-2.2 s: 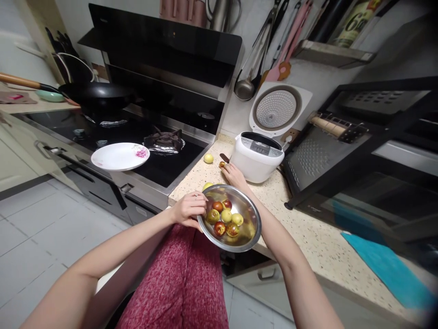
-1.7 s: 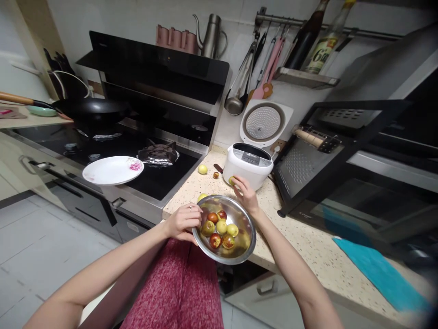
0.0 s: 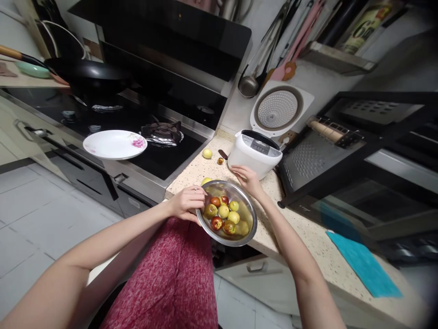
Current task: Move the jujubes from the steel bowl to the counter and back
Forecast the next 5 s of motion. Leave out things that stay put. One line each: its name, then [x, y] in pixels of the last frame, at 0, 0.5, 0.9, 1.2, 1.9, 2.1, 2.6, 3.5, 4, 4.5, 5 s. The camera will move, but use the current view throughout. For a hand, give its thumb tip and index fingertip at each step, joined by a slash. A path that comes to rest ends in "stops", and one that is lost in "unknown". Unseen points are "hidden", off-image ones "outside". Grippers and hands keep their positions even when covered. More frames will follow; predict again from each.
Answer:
steel bowl: [227, 213] [227, 214] [227, 214] [226, 213] [225, 212] [225, 212] [225, 212] [227, 213] [226, 213] [221, 206] [221, 203]
red-brown jujube: [220, 161] [227, 163] [233, 165] [238, 167] [223, 208] [222, 207] [220, 211] hidden hidden hidden hidden
left hand: [202, 229]/[201, 212] [203, 232]/[200, 212] [203, 231]/[200, 212] [203, 228]/[202, 212] [201, 228]/[201, 213] [201, 228]/[201, 212] [201, 227]/[201, 212] [205, 182]/[211, 177] [208, 187]/[211, 177] [202, 184]/[202, 167] [207, 190]/[208, 173]
right hand: [234, 173]/[228, 170] [221, 163]/[214, 159] [225, 167]/[217, 162] [241, 173]/[236, 164] [225, 214]/[217, 207] [224, 214]/[216, 207] [221, 216]/[214, 209] [225, 198]/[222, 199] [220, 202]/[216, 196] [212, 194]/[205, 186] [213, 187]/[208, 178]

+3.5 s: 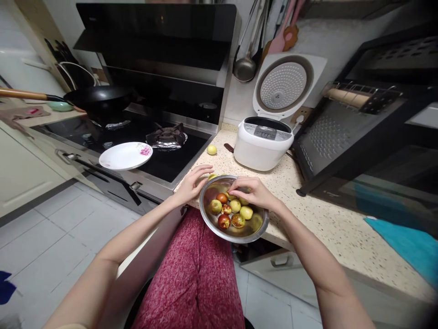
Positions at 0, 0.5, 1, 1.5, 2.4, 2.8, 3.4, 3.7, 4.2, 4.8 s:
steel bowl: [234, 209] [234, 209] [229, 203] [226, 199] stops
large pale yellow fruit: [212, 176] [211, 178] [204, 172] [209, 179] [222, 189] stops
large pale yellow fruit: [212, 150] [212, 150] [212, 150] [212, 150] [212, 150] [212, 150] [212, 150] [211, 151] [229, 151] [237, 194]
left hand: [208, 180]/[215, 174] [213, 185]/[215, 174] [204, 183]/[202, 165] [210, 188]/[210, 171] [199, 181]/[212, 181] [198, 186]/[213, 185] [198, 187]/[212, 188] [198, 186]/[211, 189] [197, 187]/[209, 191] [195, 187]/[208, 192]
right hand: [229, 193]/[228, 195] [226, 198]/[221, 193] [217, 191]/[209, 183] [216, 184]/[209, 175] [222, 197]/[213, 180] [221, 200]/[213, 179] [216, 154]/[211, 147] [212, 155]/[207, 150] [231, 157]/[224, 149] [237, 203]/[237, 191]

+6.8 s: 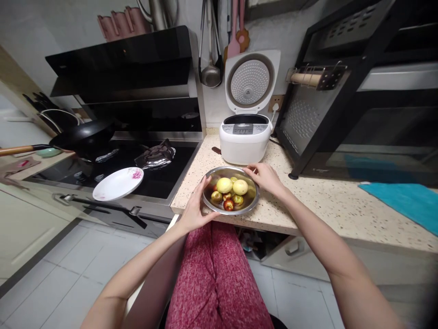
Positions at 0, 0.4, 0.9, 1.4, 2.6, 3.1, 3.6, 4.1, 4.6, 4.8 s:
steel bowl: [231, 191] [231, 184] [230, 174] [220, 168] [227, 164] [232, 165] [242, 170] [265, 195] [246, 215] [240, 218]
left hand: [220, 214]/[205, 177] [225, 206]/[212, 166] [225, 192]/[213, 162] [222, 186]/[204, 161] [224, 189]/[209, 166] [222, 188]/[212, 168] [226, 194]/[216, 169] [220, 188]/[217, 172] [208, 180]/[213, 171] [211, 185]/[219, 175]
right hand: [244, 169]/[245, 174] [244, 168]/[254, 178] [242, 155]/[254, 164] [228, 150]/[235, 155] [225, 144]/[232, 148] [232, 143]/[237, 150] [245, 145]/[252, 152] [279, 172]/[302, 188] [263, 193]/[267, 203] [254, 193]/[259, 203]

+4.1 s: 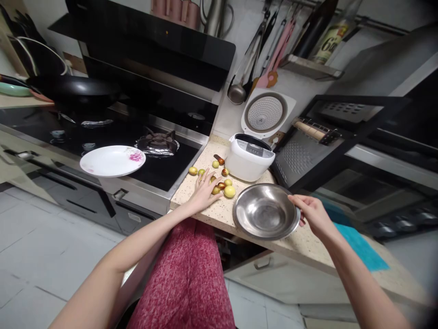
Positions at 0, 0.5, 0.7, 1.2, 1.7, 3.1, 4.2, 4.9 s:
steel bowl: [266, 211] [244, 225] [239, 227] [257, 217] [254, 217] [235, 209] [233, 212] [229, 212]
mottled red-yellow jujube: hidden hidden hidden hidden hidden hidden [242, 172] [226, 201]
left hand: [223, 194]/[222, 179] [216, 184]/[220, 176] [221, 190]/[228, 182] [229, 205]/[236, 193] [226, 189]/[234, 186] [211, 218]/[220, 202] [209, 224]/[214, 207] [207, 223]/[206, 210]
right hand: [284, 196]/[297, 213] [265, 209]/[263, 218] [258, 207]/[256, 217] [268, 203]/[270, 210] [266, 203]/[267, 211] [223, 177]/[219, 171] [245, 181]/[238, 173] [227, 206]/[219, 201]

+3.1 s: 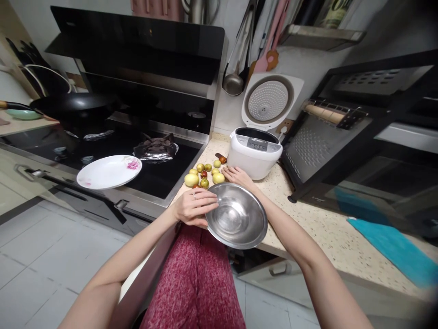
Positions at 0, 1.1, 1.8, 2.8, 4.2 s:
mottled red-yellow jujube: hidden [242, 171] [227, 206] [233, 207] [233, 207]
red jujube: hidden [198, 189] [198, 189] hidden [238, 213]
left hand: [208, 227]/[219, 208] [208, 234]/[213, 213] [206, 232]/[206, 217] [199, 194]/[204, 189] [227, 214]/[229, 214]
right hand: [226, 178]/[220, 171] [246, 181]/[238, 173] [228, 211]/[220, 206] [231, 204]/[224, 201] [240, 196]/[234, 200]

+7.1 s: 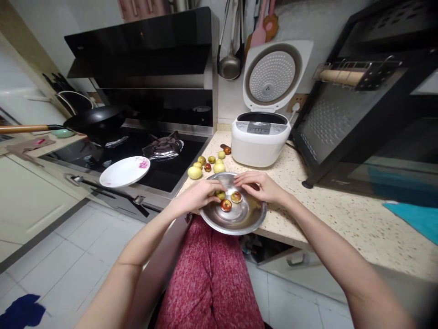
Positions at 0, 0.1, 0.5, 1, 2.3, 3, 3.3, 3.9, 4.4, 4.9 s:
red-brown jujube: [227, 151] [227, 151] [227, 151] [227, 151] hidden hidden hidden hidden [230, 189] [229, 197]
left hand: [220, 199]/[229, 194] [219, 200]/[228, 195] [220, 205]/[228, 200] [216, 184]/[219, 188] [209, 180]/[216, 185] [209, 179]/[216, 186] [209, 180]/[216, 186] [208, 183]/[216, 188] stops
right hand: [242, 187]/[235, 190] [241, 187]/[235, 190] [241, 187]/[235, 190] [242, 187]/[235, 190] [225, 151]/[220, 147] [225, 154]/[219, 148] [228, 155]/[220, 149] [236, 176]/[223, 169] [233, 191]/[222, 190] [231, 200]/[220, 197]

